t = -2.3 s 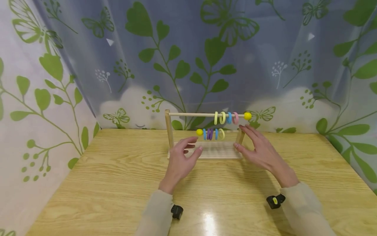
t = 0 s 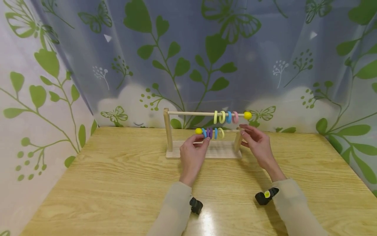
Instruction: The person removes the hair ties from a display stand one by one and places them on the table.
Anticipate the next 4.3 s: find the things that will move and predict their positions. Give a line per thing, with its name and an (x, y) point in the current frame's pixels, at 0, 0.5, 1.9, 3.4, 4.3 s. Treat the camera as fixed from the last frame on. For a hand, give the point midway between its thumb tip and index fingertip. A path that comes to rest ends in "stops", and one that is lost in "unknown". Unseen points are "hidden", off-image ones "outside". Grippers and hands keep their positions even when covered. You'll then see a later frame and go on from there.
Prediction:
blue hair tie: (204, 133) (204, 133) (199, 131) (192, 134) (188, 143)
left hand: (206, 136) (206, 136) (198, 133) (191, 135) (186, 143)

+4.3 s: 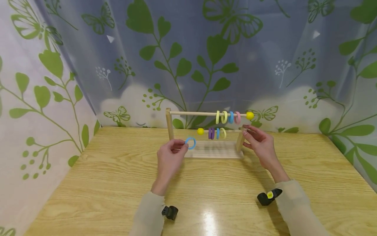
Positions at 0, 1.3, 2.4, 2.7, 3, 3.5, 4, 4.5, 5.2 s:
blue hair tie: (190, 143) (183, 157) (178, 164) stops
left hand: (188, 143) (180, 153) (175, 158) (175, 159) (175, 157) (179, 152) (186, 147) (191, 143) (202, 139)

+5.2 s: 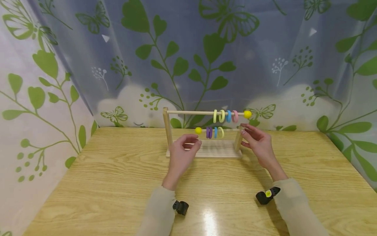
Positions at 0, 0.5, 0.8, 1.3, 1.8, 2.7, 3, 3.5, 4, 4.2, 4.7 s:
purple hair tie: (207, 132) (207, 132) (207, 132) (207, 132) (208, 131) (208, 132) (208, 131) (205, 131) (201, 131) stops
left hand: (199, 138) (203, 137) (204, 137) (207, 135) (209, 134) (209, 134) (208, 133) (206, 133) (203, 132) stops

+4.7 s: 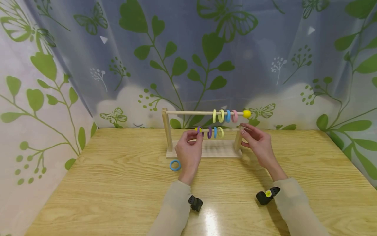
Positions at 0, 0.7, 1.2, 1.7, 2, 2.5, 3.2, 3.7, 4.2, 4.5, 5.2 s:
purple hair tie: (199, 131) (196, 131) (194, 131) (193, 134) (191, 134) (190, 136) (189, 140) (192, 147) (190, 153) (189, 157) (189, 163)
left hand: (199, 132) (197, 132) (194, 132) (192, 133) (189, 134) (187, 136) (186, 139) (188, 146) (187, 150) (187, 153) (187, 158)

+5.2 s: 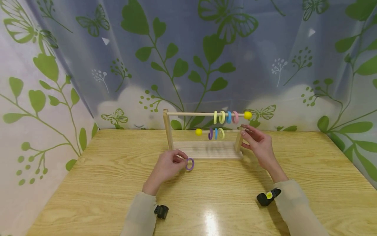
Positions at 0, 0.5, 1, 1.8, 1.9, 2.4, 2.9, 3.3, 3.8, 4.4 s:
left hand: (188, 159) (186, 160) (185, 158) (192, 150) (193, 149) (200, 143) (206, 139) (208, 137) stops

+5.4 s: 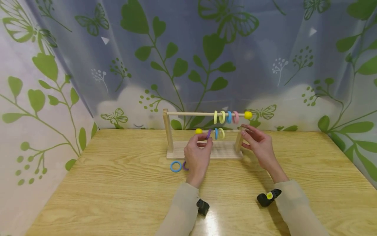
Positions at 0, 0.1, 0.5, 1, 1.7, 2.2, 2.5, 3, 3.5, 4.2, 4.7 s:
purple hair tie: (209, 134) (208, 134) (207, 134) (204, 133) (200, 132) (196, 132) (194, 133) (190, 135) (189, 140) (193, 149) (196, 153)
left hand: (209, 136) (208, 136) (207, 135) (205, 135) (200, 135) (197, 134) (194, 134) (189, 134) (188, 137) (190, 144) (192, 148)

